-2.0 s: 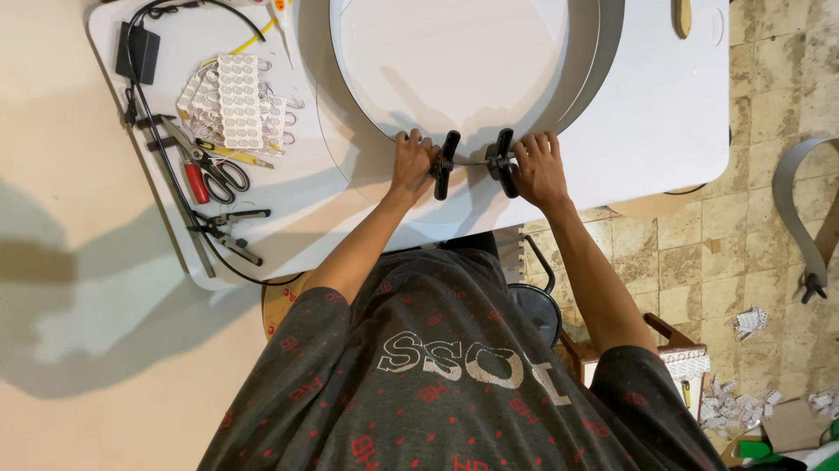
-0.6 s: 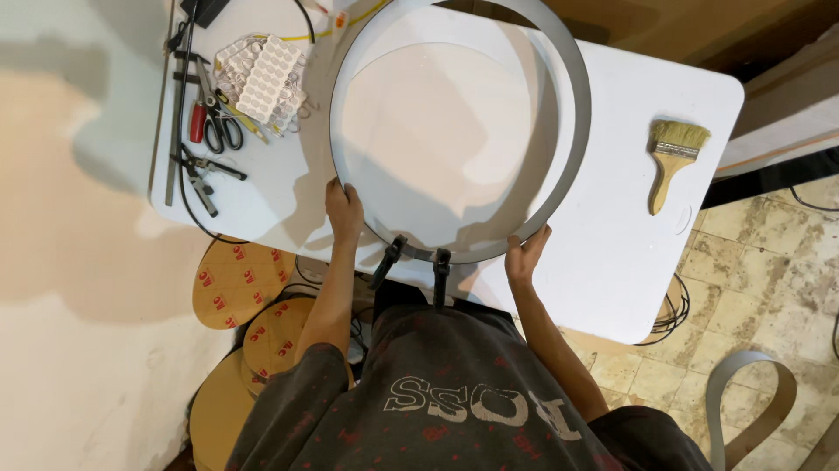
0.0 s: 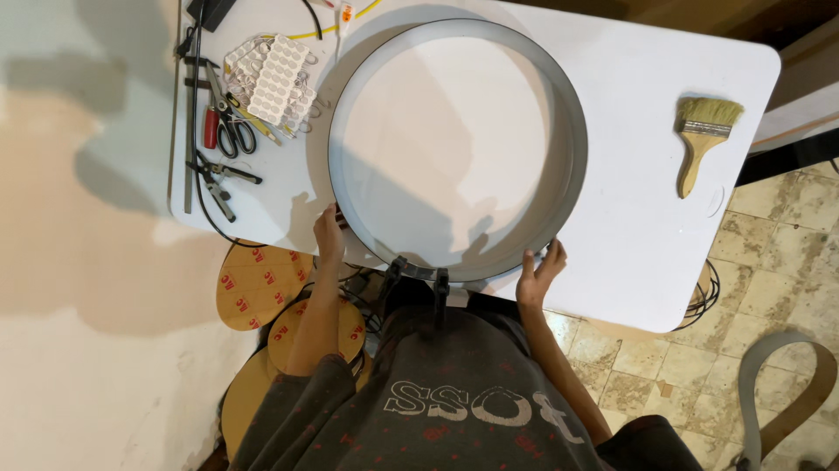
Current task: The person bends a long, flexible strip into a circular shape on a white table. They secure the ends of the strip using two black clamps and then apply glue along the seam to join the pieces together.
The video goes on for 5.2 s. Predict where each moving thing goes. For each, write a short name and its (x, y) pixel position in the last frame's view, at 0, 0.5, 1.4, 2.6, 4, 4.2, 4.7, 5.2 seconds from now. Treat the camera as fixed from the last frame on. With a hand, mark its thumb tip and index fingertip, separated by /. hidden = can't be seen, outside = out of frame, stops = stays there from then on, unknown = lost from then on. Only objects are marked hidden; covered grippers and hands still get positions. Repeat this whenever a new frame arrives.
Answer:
gray strip ring with black clamps: (458, 150) (457, 146) (507, 146) (511, 140) (488, 126) (497, 139) (503, 142) (494, 148)
white round disc: (448, 150) (453, 143) (492, 141) (502, 132) (482, 120) (492, 135) (495, 139) (485, 146)
left hand: (330, 202)/(339, 203) (355, 175)/(334, 150) (434, 230)/(393, 209) (390, 110)/(388, 86) (392, 119)/(378, 100) (397, 164)/(384, 135) (395, 152)/(368, 124) (374, 133)/(372, 124)
right hand: (529, 248)/(549, 233) (471, 161)/(533, 157) (497, 127)/(533, 72) (523, 264)/(539, 257) (512, 240)/(515, 232) (543, 245)/(551, 231) (615, 251)/(620, 245) (586, 253)/(591, 249)

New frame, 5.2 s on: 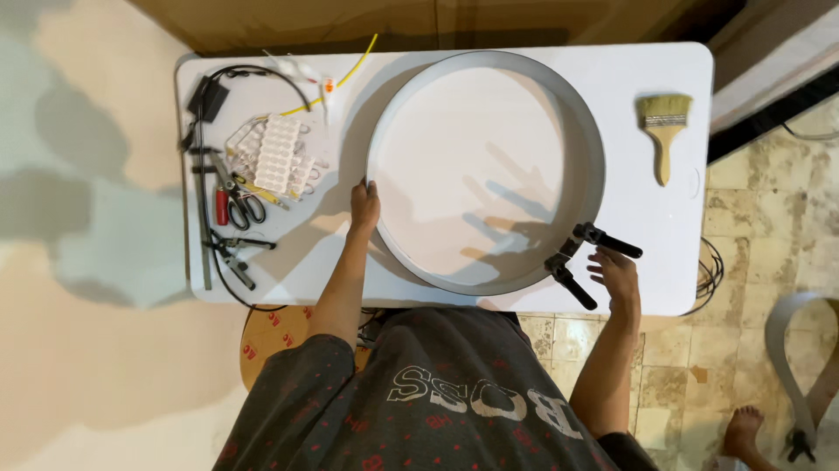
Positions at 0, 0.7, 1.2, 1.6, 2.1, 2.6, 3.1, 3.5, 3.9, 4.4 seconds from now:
small white glue bottle: (328, 90) (328, 90) (336, 95) (368, 167) (516, 231) (591, 217) (626, 215) (623, 207) (602, 211) (591, 199)
left hand: (374, 181)/(370, 173) (359, 236)/(350, 221) (352, 236)/(350, 222) (321, 161)/(317, 140) (528, 204)/(540, 201) (635, 234)/(650, 231) (678, 232)/(697, 235) (655, 225)/(671, 219) (622, 226)/(626, 221) (615, 217)/(608, 218)
right hand: (594, 251)/(597, 246) (339, 129)/(328, 119) (323, 102)/(315, 102) (347, 153)/(344, 151) (511, 234)/(514, 235) (671, 260)/(676, 243) (698, 242)/(698, 239) (683, 221)/(679, 224) (649, 226)/(657, 235) (640, 206)/(645, 213)

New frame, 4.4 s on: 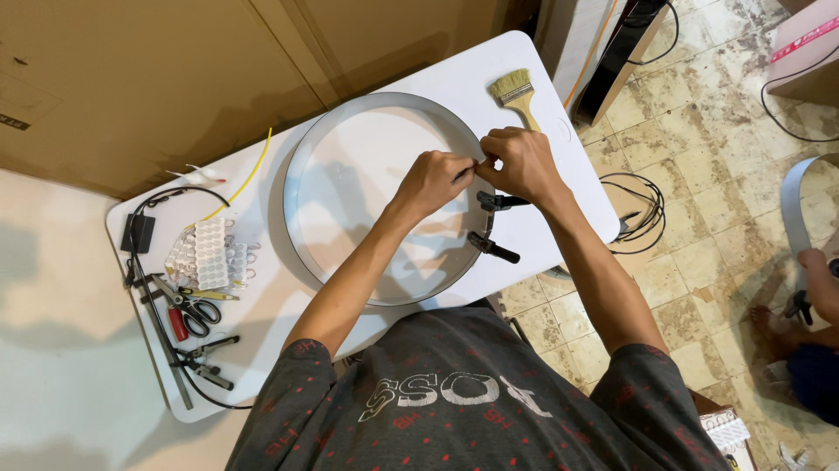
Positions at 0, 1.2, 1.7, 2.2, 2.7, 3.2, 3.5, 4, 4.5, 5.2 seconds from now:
gray strip ring with black clamps: (389, 199) (389, 199) (391, 195) (392, 196) (375, 193) (367, 194) stops
small white glue bottle: (465, 171) (374, 259) (446, 271) (382, 269) (361, 248) (297, 260) (272, 251) (346, 216) (332, 208) (360, 223)
left hand: (472, 172)/(470, 176) (374, 237)/(370, 230) (302, 258)/(289, 254) (311, 248)/(301, 246) (298, 267)/(291, 258) (307, 354)/(320, 338) (295, 466)/(330, 404) (224, 468)/(257, 431) outside (189, 265)/(212, 247)
right hand: (495, 157)/(500, 160) (382, 262)/(377, 262) (446, 265)/(446, 259) (373, 260)/(377, 259) (364, 248)/(359, 242) (296, 263)/(289, 255) (268, 261)/(255, 247) (343, 221)/(335, 218) (331, 216)/(324, 214) (354, 220)/(356, 223)

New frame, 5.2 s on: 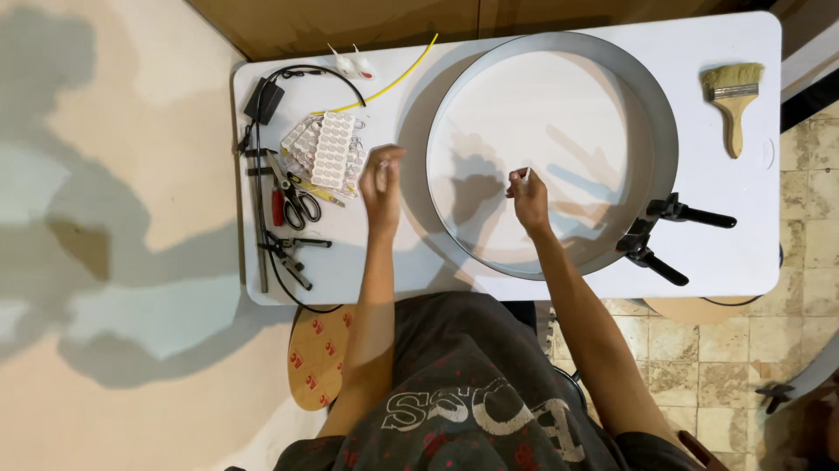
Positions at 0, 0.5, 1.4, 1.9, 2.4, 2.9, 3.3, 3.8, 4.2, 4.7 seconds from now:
gray strip ring with black clamps: (552, 156) (555, 151) (561, 148) (564, 147) (568, 139) (563, 141) (563, 138) (564, 128) stops
white round disc: (536, 156) (530, 150) (531, 156) (531, 153) (533, 150) (532, 157) (530, 137) (525, 133) (527, 150) (520, 148)
small white glue bottle: (524, 179) (459, 184) (452, 170) (458, 172) (461, 168) (470, 168) (471, 161) (475, 152) (466, 148) (466, 138)
left hand: (379, 165)/(397, 152) (439, 200)/(425, 171) (442, 198)/(425, 183) (435, 188)/(426, 169) (444, 195)/(421, 169) (446, 200)/(426, 171) (453, 166)/(419, 135) (446, 84)/(436, 66) (471, 69)/(463, 41) (451, 86)/(437, 65)
right hand: (511, 173)/(509, 176) (438, 188)/(454, 190) (445, 183)/(449, 173) (450, 187)/(456, 179) (453, 184)/(456, 175) (459, 183)/(463, 173) (458, 176)/(464, 166) (463, 163)/(471, 155) (453, 159)/(460, 148) (454, 151)/(461, 142)

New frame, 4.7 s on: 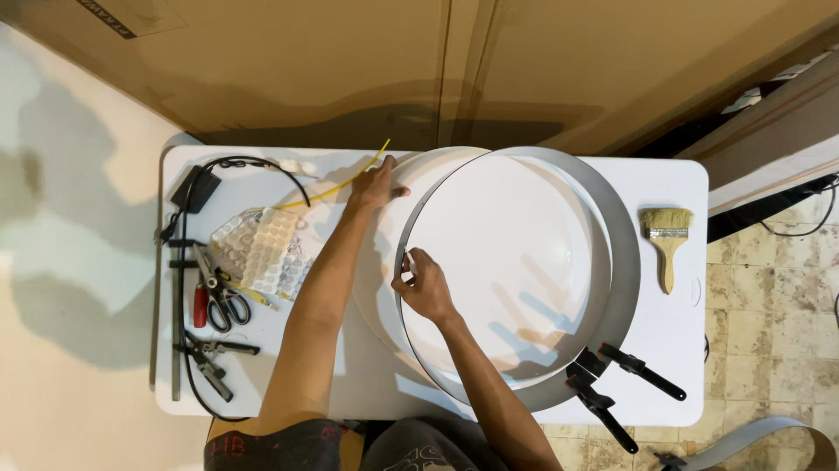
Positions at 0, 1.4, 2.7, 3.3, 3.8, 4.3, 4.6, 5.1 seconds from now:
gray strip ring with black clamps: (516, 279) (474, 332) (465, 326) (454, 334) (457, 333) (461, 327) stops
white round disc: (472, 259) (460, 320) (445, 324) stops
small white glue bottle: (413, 268) (389, 333) (386, 329) (372, 340) (376, 335) (387, 329) (391, 311) (385, 314)
left hand: (405, 193)/(393, 170) (364, 345)/(339, 301) (379, 360)/(346, 306) (372, 348)/(343, 303) (375, 350)/(345, 301) (375, 346)/(346, 298) (372, 352)/(343, 302) (374, 354)/(346, 301)
right hand: (400, 280)/(407, 273) (375, 345)/(377, 340) (372, 333)/(381, 332) (354, 345)/(364, 342) (364, 344)/(366, 336) (369, 332)/(373, 335) (376, 314)/(383, 319) (362, 318)/(377, 316)

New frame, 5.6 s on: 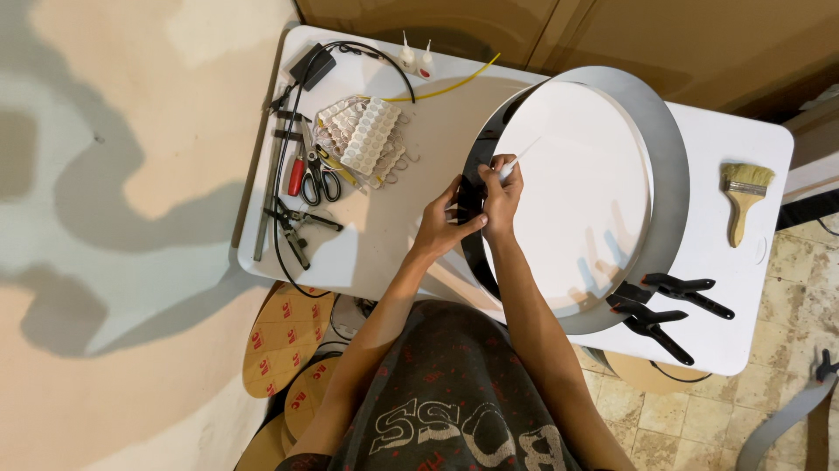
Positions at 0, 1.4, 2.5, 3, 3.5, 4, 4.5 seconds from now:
right hand: (481, 166)/(494, 171) (485, 167)/(494, 170) (484, 165)/(482, 174) (484, 165)/(481, 175) (476, 165)/(483, 163) (478, 166)/(485, 160) (486, 153)/(491, 153)

